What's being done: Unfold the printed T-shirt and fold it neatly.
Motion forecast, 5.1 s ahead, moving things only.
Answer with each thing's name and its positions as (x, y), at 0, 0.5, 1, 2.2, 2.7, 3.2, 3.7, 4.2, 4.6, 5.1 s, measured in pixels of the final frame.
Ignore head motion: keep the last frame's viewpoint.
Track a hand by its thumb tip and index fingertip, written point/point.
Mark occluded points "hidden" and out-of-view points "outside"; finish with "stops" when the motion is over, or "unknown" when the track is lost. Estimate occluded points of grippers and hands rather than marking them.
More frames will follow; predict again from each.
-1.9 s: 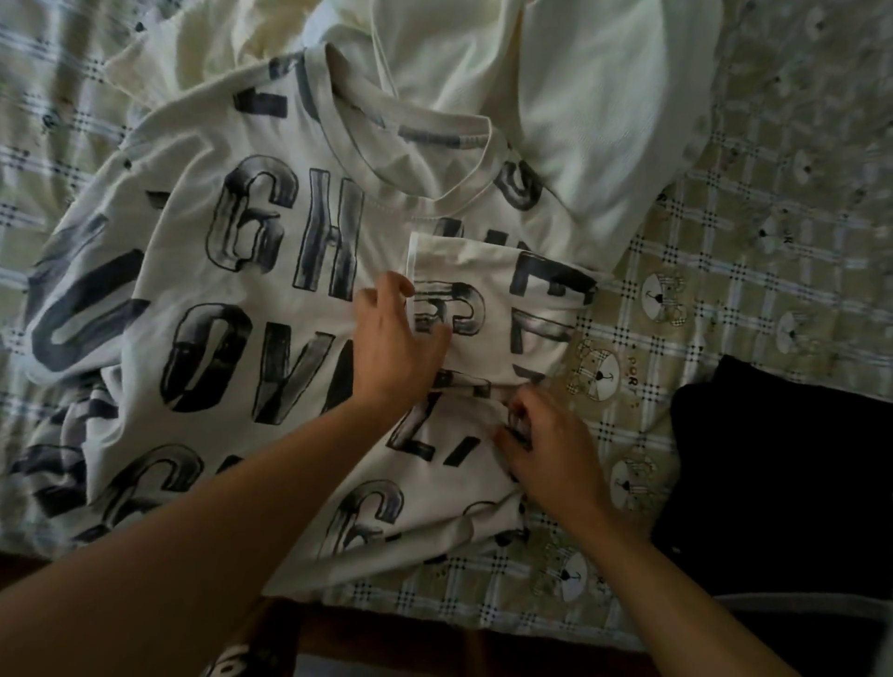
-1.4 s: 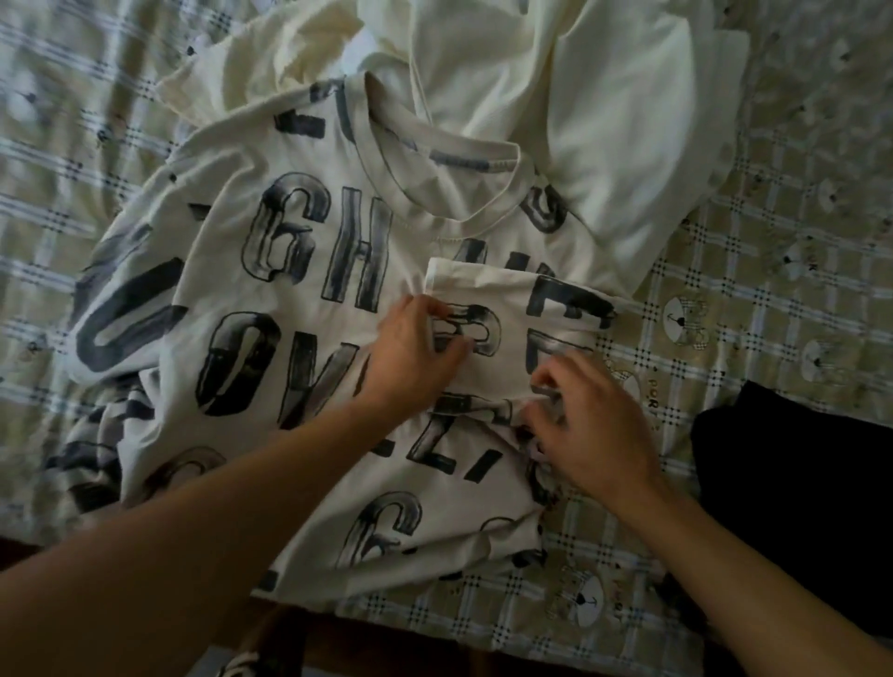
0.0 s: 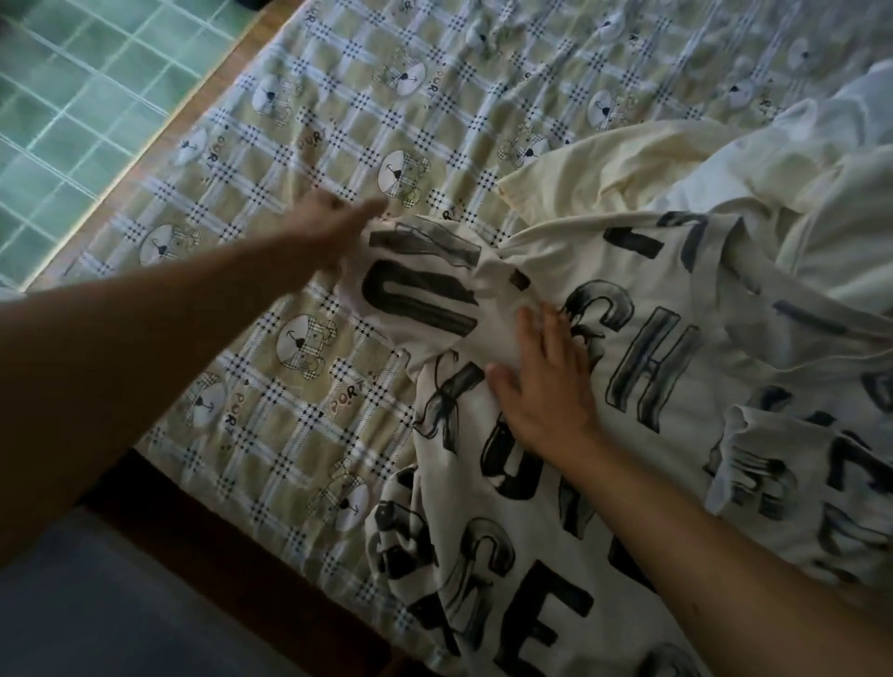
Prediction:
beige T-shirt printed with large black letters: (656, 461) (620, 472) (593, 444) (597, 489) (590, 499) (673, 458) (746, 362) (724, 378) (712, 376) (708, 390)
left hand: (390, 200)/(370, 227) (362, 275)/(364, 276) (358, 248)/(338, 222) (585, 398)/(590, 331) (635, 316)/(649, 214) unknown
right hand: (492, 361)/(525, 304) (502, 270)/(512, 236) (494, 176)/(493, 171) (769, 505)/(877, 456) (802, 487)/(856, 431) outside outside outside/(855, 645) outside outside/(845, 664)

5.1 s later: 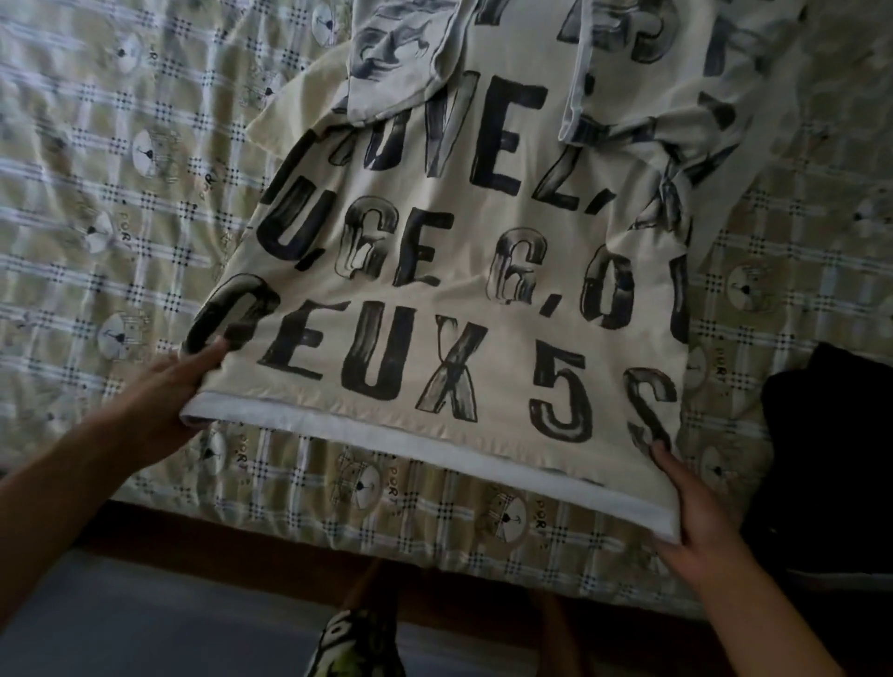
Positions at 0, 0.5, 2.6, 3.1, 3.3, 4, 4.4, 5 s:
beige T-shirt printed with large black letters: (474, 258) (471, 276) (448, 305) (443, 337) (446, 353) (444, 341) (444, 335) (435, 338)
left hand: (234, 353)/(253, 368) (256, 331)/(224, 334) (304, 223)/(324, 184) (281, 411)/(334, 387) (281, 439)/(295, 430) unknown
right hand: (646, 442)/(617, 430) (665, 400)/(705, 384) (598, 321)/(635, 313) (604, 467)/(599, 458) (609, 552)/(604, 539) unknown

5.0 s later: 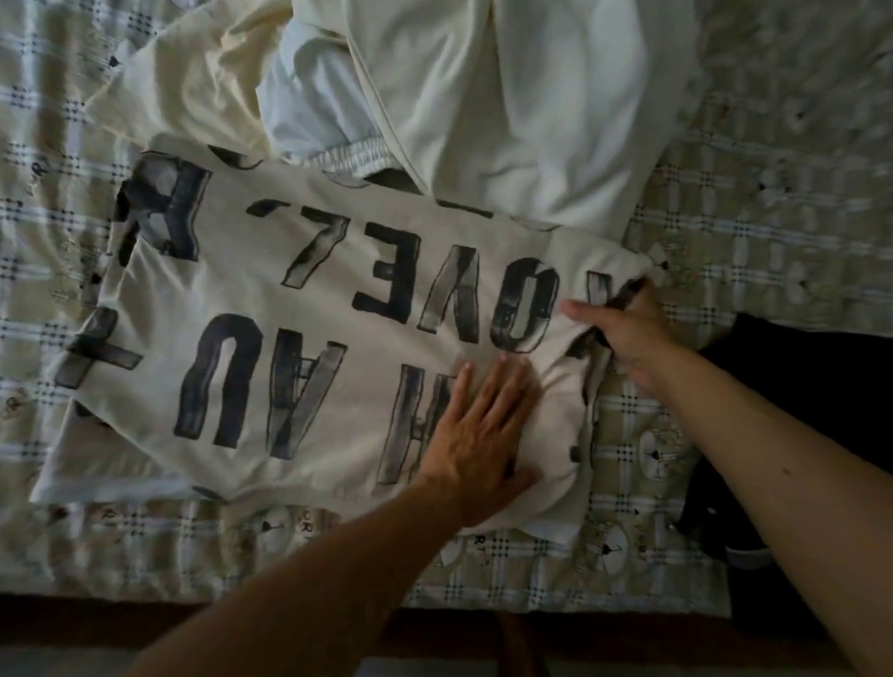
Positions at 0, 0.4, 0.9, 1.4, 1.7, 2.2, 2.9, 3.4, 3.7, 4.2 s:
beige T-shirt printed with large black letters: (356, 342) (370, 345) (260, 336) (167, 343) (183, 331) (199, 336) (762, 406) (618, 435) (614, 445) (642, 388)
left hand: (548, 468)/(537, 377) (573, 482)/(561, 401) (367, 441)/(378, 388) (94, 375)/(77, 382) (56, 433)/(64, 408) (149, 399)/(142, 348) (623, 395)/(613, 297) (526, 516)/(498, 482) (514, 504)/(496, 460) (605, 410)/(598, 330)
right hand: (557, 298)/(596, 272) (556, 314)/(575, 305) (404, 233)/(414, 177) (158, 291)/(180, 219) (251, 349)/(286, 280) (278, 398)/(302, 326) (861, 447)/(841, 324) (672, 540)/(702, 494) (682, 549)/(688, 524) (641, 426)/(683, 373)

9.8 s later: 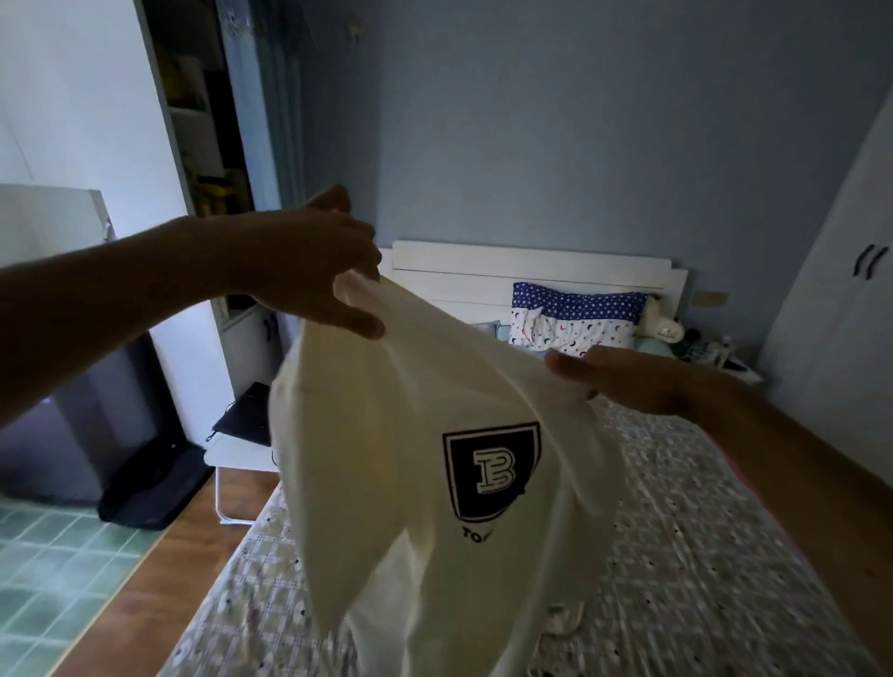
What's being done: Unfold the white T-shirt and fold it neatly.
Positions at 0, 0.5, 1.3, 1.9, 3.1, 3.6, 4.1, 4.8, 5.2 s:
cream-white T-shirt with black square B logo: (446, 489) (467, 458) (486, 462) (463, 461) (447, 458) (422, 509) (385, 616) outside outside
left hand: (388, 329)/(367, 305) (370, 322)/(364, 288) (450, 292)/(418, 311) (370, 281)/(353, 264) (279, 283)/(279, 298) (243, 373)/(238, 376) (230, 489)/(230, 494) (342, 552)/(331, 561) (432, 619)/(432, 597)
right hand: (539, 355)/(556, 402) (573, 270)/(591, 280) (651, 311)/(635, 308) (590, 310)/(601, 327) (598, 324)/(596, 327) (575, 394)/(618, 438) (541, 504)/(564, 534) (476, 551)/(492, 565) (481, 604)/(486, 611)

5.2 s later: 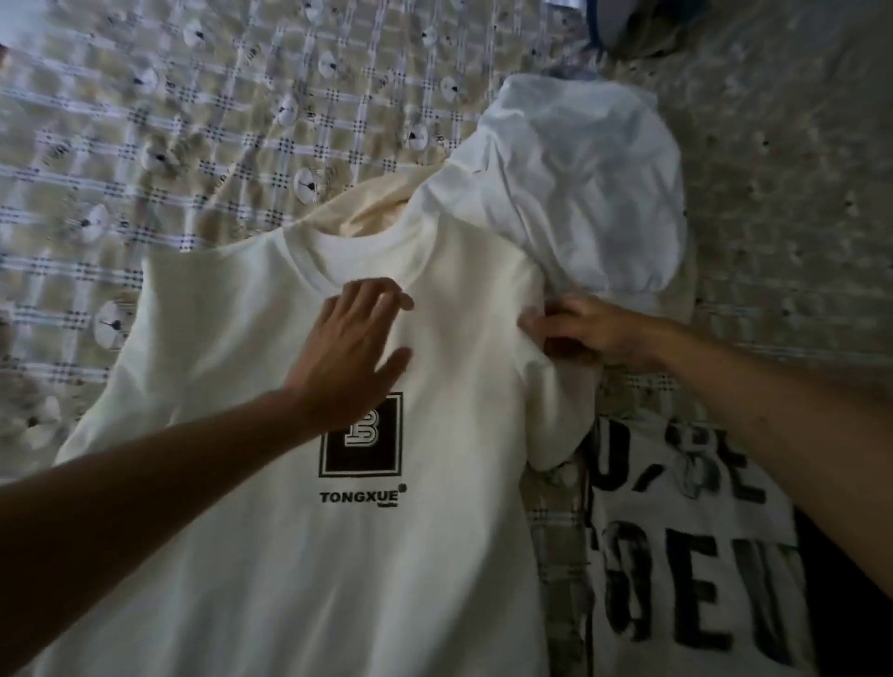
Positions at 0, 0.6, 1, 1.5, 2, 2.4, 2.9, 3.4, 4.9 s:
cream-white T-shirt with black square B logo: (328, 489) (377, 502) (380, 461) (376, 453) (364, 481) (337, 510) (327, 509) (314, 495) (320, 509)
left hand: (407, 352)/(406, 309) (512, 377)/(512, 337) (532, 388)/(521, 327) (533, 394)/(516, 331) (547, 421)/(526, 359) (531, 450)/(515, 414) (449, 560)/(449, 499) (88, 370)/(118, 400) (289, 425)/(282, 360)
right hand: (521, 329)/(518, 331) (630, 337)/(626, 320) (627, 398)/(603, 370) (626, 442)/(622, 416) (626, 396)/(637, 372) (486, 341)/(509, 294) (446, 430)/(467, 375) (222, 408)/(238, 350) (379, 431)/(400, 373)

